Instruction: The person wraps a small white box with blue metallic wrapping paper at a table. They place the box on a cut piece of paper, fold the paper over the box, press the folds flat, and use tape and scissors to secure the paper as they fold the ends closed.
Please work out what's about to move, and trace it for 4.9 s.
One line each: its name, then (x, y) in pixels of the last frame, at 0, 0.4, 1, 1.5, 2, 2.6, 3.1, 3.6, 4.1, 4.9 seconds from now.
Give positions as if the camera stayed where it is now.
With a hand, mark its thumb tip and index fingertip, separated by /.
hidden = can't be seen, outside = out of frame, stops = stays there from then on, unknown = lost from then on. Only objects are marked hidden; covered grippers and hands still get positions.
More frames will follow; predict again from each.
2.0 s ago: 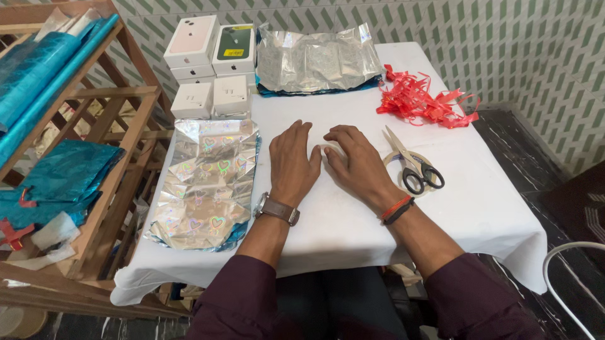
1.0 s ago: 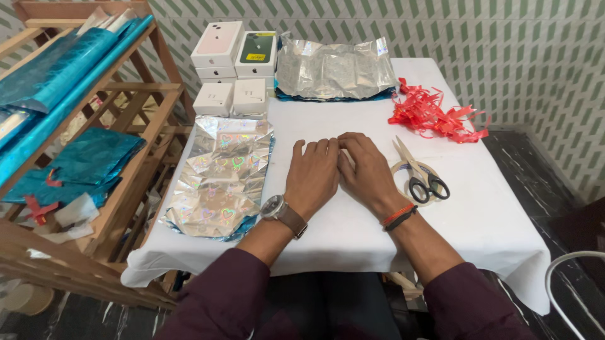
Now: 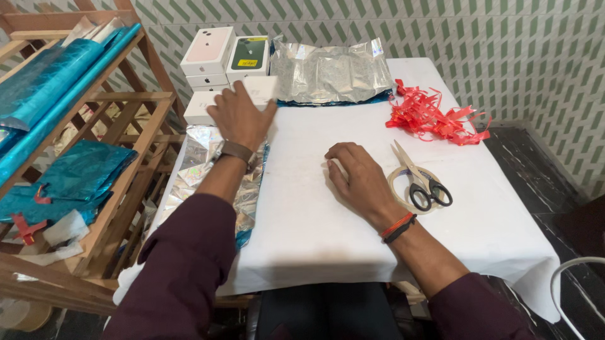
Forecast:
small white box: (259, 90) (327, 133) (336, 140) (328, 145) (317, 155) (315, 171) (338, 153) (336, 154) (350, 147) (374, 136)
blue and silver wrapping sheet with hearts: (197, 179) (197, 179) (197, 179) (197, 179) (197, 179) (197, 179) (197, 179) (209, 191) (212, 157) (318, 180)
left hand: (273, 104)/(241, 92) (326, 160)/(303, 111) (322, 171)/(295, 132) (317, 164)/(299, 145) (289, 159)/(292, 148) (309, 171)/(304, 154) (339, 224)/(331, 198) (230, 242)/(224, 229) (176, 141)/(174, 141) (361, 236)/(369, 221)
right hand: (330, 165)/(331, 158) (353, 139)/(376, 117) (355, 140)/(361, 119) (355, 140)/(354, 132) (335, 167)/(339, 149) (341, 162)/(338, 144) (348, 151)/(357, 133) (345, 149)/(359, 129) (363, 142)/(377, 123) (374, 146)/(391, 123)

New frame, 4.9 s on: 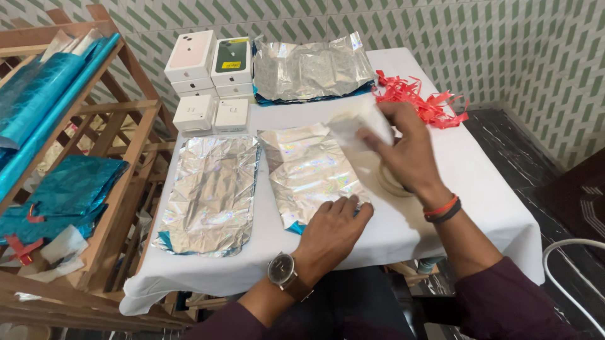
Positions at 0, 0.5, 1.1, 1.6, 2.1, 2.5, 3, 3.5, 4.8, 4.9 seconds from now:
small white box: (360, 126) (328, 176) stops
blue and silver wrapping sheet with hearts: (310, 173) (324, 180) (330, 181) stops
stack of small foil wrapping sheets: (211, 195) (211, 195) (211, 195) (211, 195) (213, 202) (214, 200) (215, 195) (201, 197) (236, 101) (250, 87)
roll of clear tape: (394, 181) (393, 177) (392, 173) (406, 170) stops
left hand: (356, 223)/(363, 208) (392, 254)/(381, 226) (318, 182)/(299, 148) (184, 178)/(166, 177) (199, 194)/(177, 190) (200, 193)/(179, 183) (193, 177)/(183, 175) (184, 183)/(176, 173) (204, 103)/(199, 96) (218, 85)/(210, 79)
right hand: (361, 135)/(375, 112) (337, 202)/(334, 159) (387, 196)/(402, 147) (400, 196)/(419, 144) (407, 182)/(422, 148) (407, 184)/(422, 147) (398, 192)/(417, 149) stops

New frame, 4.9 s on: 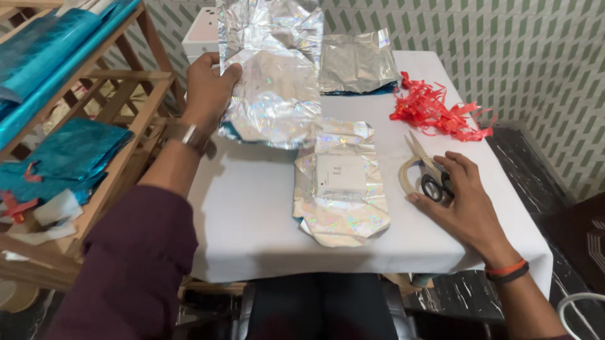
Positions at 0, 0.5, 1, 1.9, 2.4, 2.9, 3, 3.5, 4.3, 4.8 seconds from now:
stack of small foil wrapping sheets: (272, 74) (232, 73) (244, 64) (313, 59) (327, 71) (327, 78) stops
left hand: (237, 67)/(230, 60) (204, 56)/(191, 48) (214, 46)/(208, 40) (285, 49)/(277, 53) (307, 59)/(293, 58) (325, 71)/(310, 54) (322, 102)/(311, 86) (319, 141)/(306, 114) (340, 204)/(343, 157) (340, 180)/(336, 155)
right hand: (413, 200)/(439, 158) (414, 200)/(438, 160) (414, 199)/(439, 159) (437, 164)/(447, 144) (432, 170)/(446, 150) (438, 175)/(459, 145) (446, 168)/(462, 144) (420, 199)/(453, 154) (375, 240)/(369, 223) (359, 250)/(352, 225)

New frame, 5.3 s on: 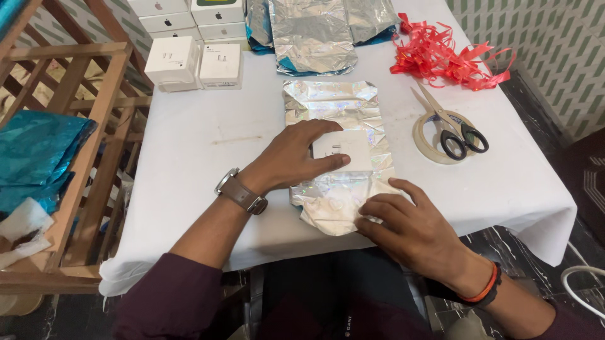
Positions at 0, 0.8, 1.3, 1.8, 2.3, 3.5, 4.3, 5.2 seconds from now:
small white box: (342, 152) (344, 153) (344, 151) (343, 152) (326, 138) hidden (339, 137) hidden
blue and silver wrapping sheet with hearts: (338, 161) (339, 155) (338, 153) (337, 151) (333, 140) (338, 138) (336, 140) (330, 127)
left hand: (347, 163)/(338, 131) (347, 165)/(337, 134) (346, 162)/(336, 133) (348, 160)/(338, 125) (320, 158)/(334, 131) (336, 152)/(328, 113) (345, 154)/(336, 135) (349, 185)/(340, 146)
right hand: (368, 236)/(357, 222) (366, 225)/(358, 212) (371, 226)/(360, 212) (364, 211)/(362, 201) (349, 141)/(355, 136) (351, 145)/(351, 138) (416, 127)/(422, 109) (347, 186)/(354, 142)

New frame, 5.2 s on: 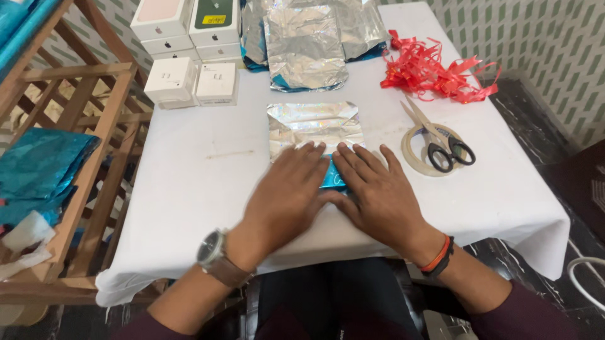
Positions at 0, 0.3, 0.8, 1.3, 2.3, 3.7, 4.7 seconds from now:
blue and silver wrapping sheet with hearts: (317, 142) (318, 147) (318, 146) (313, 152) (301, 151) (320, 155) (308, 150)
black-handled scissors: (438, 140) (438, 140) (438, 140) (438, 140) (438, 140) (450, 161) (417, 175)
roll of clear tape: (431, 149) (431, 149) (431, 149) (431, 149) (431, 149) (425, 149) (401, 149)
left hand: (333, 197)/(323, 159) (323, 197)/(315, 155) (321, 195)/(316, 157) (379, 233)/(348, 161) (349, 114)/(350, 108) (349, 126)/(352, 123) (369, 146)/(370, 138)
right hand: (331, 198)/(338, 155) (332, 198)/(336, 156) (320, 207)/(326, 160) (340, 199)/(337, 164) (334, 197)/(335, 163) (424, 168)/(438, 153) (393, 180)/(398, 170)

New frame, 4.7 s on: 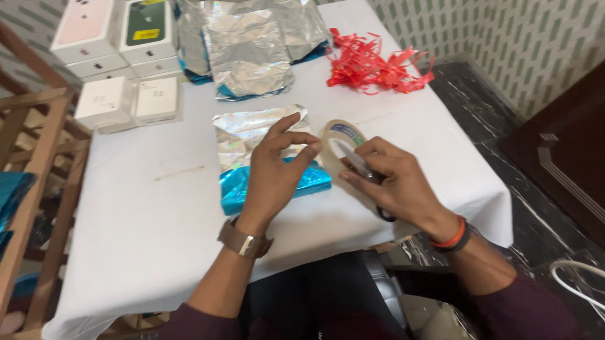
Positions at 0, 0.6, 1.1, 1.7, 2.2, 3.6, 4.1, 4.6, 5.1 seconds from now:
blue and silver wrapping sheet with hearts: (255, 161) (249, 158) (245, 163) (243, 164) (244, 164) (242, 168) (239, 168) (239, 169) (244, 167)
black-handled scissors: (364, 173) (337, 197) (331, 223) (411, 164) (413, 145) (311, 188) (316, 186) (353, 183) (387, 165)
roll of clear tape: (345, 149) (335, 163) (331, 184) (327, 180) (325, 179) (328, 164) (330, 167) (317, 181) (360, 152)
left hand: (316, 149)/(317, 141) (305, 140)/(303, 141) (298, 137)/(296, 138) (294, 135)/(292, 133) (293, 134)/(291, 128) (291, 138)/(290, 135) (289, 137)/(290, 135) (273, 131)/(278, 129) (282, 130)/(281, 128)
right hand: (343, 180)/(348, 169) (322, 203)/(329, 188) (331, 231)/(331, 208) (392, 152)/(380, 164) (432, 117)/(380, 134) (346, 160)/(296, 193) (342, 163)/(302, 188) (327, 213)/(333, 188) (374, 189)/(382, 172)

